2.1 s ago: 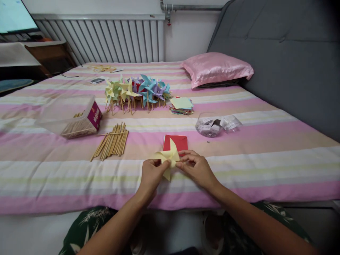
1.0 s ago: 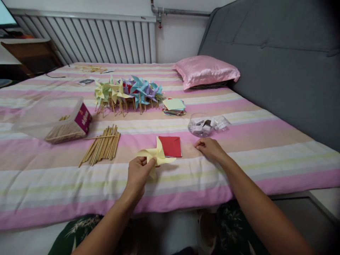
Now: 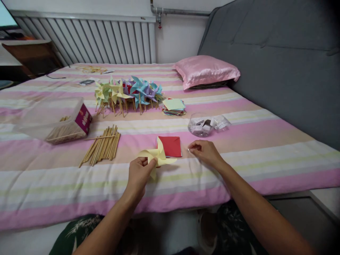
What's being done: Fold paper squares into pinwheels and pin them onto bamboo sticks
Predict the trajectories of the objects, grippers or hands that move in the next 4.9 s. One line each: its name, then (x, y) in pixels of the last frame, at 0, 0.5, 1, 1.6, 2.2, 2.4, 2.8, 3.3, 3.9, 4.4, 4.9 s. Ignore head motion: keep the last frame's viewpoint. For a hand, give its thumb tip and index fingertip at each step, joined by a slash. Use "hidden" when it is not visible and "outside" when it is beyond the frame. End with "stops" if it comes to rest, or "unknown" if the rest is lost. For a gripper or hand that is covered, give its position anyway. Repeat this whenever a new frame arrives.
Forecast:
yellow paper pinwheel: (158, 157) (159, 158) (159, 158) (164, 159) (165, 159) (167, 158) (168, 159) (170, 160) (167, 162) (167, 162) (172, 161)
left hand: (159, 158)/(158, 161) (160, 159)/(158, 161) (160, 159)/(159, 162) (164, 163)/(165, 168) (168, 165)/(167, 169) (168, 166)/(169, 164) (169, 167)/(170, 166) (169, 167)/(170, 167) (168, 167)/(168, 170) (169, 168)/(169, 169) (171, 169)/(172, 164)
right hand: (192, 150)/(189, 149) (190, 151)/(186, 151) (191, 149)/(187, 150) (170, 169)/(169, 170) (169, 166)/(168, 166) (169, 166)/(168, 166) (170, 166)/(173, 166) (169, 167)/(167, 165) (169, 166)/(165, 164) (169, 166)/(167, 167) (170, 165)/(169, 164)

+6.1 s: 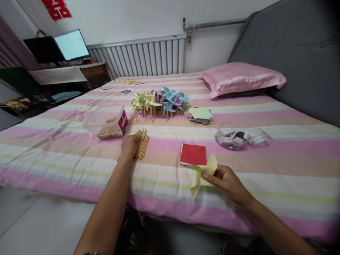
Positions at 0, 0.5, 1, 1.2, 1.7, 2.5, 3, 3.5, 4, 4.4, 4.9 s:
bamboo stick: hidden hidden (150, 127) (162, 144) (168, 139) (195, 164) stops
left hand: (136, 140)/(140, 135) (138, 138)/(140, 137) (150, 128)/(151, 127) (163, 139)/(162, 138) (167, 144)/(170, 140) (187, 165)/(190, 166) (189, 166)/(191, 168) (189, 167)/(191, 169) stops
right hand: (203, 174)/(197, 169) (204, 174)/(197, 168) (205, 174)/(198, 168) (206, 175)/(200, 170) (206, 175)/(203, 173) (214, 172)/(209, 171) stops

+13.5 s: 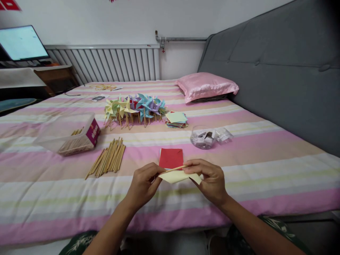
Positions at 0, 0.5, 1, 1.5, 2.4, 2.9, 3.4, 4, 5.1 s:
yellow paper pinwheel: (180, 176) (181, 176) (182, 176) (182, 175) (182, 174) (183, 174) (183, 170) (187, 161) (189, 159)
left hand: (162, 173)/(167, 174) (162, 174)/(168, 174) (161, 174)/(170, 173) (162, 174)/(170, 174) (162, 175)/(169, 176) (165, 176)/(169, 178) (171, 175)/(173, 177) (168, 171)/(170, 175) (171, 171)/(172, 176)
right hand: (186, 176)/(185, 172) (186, 175)/(186, 172) (187, 174)/(187, 171) (187, 174)/(187, 171) (189, 173)/(187, 171) (190, 172)/(187, 171) (189, 167)/(188, 165) (193, 160)/(190, 154) (192, 159)/(190, 157)

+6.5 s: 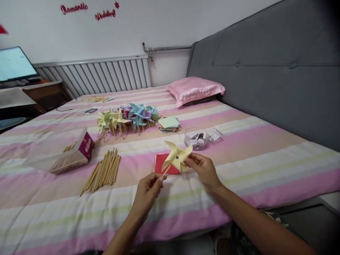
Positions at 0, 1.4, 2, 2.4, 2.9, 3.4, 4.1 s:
yellow paper pinwheel: (177, 157) (185, 162) (181, 158) (183, 161) (170, 153) (178, 155) (172, 154)
small metal thumbtack: (177, 157) (185, 164) (181, 158) (183, 162) hidden hidden hidden
bamboo stick: (167, 169) (174, 176) (170, 174) (172, 174) (161, 167) (170, 165) (164, 170)
left hand: (166, 177)/(166, 181) (170, 182)/(172, 185) (169, 179)/(169, 183) (170, 180)/(170, 184) (161, 174)/(161, 174) (163, 177)/(163, 176) (163, 176)/(165, 176)

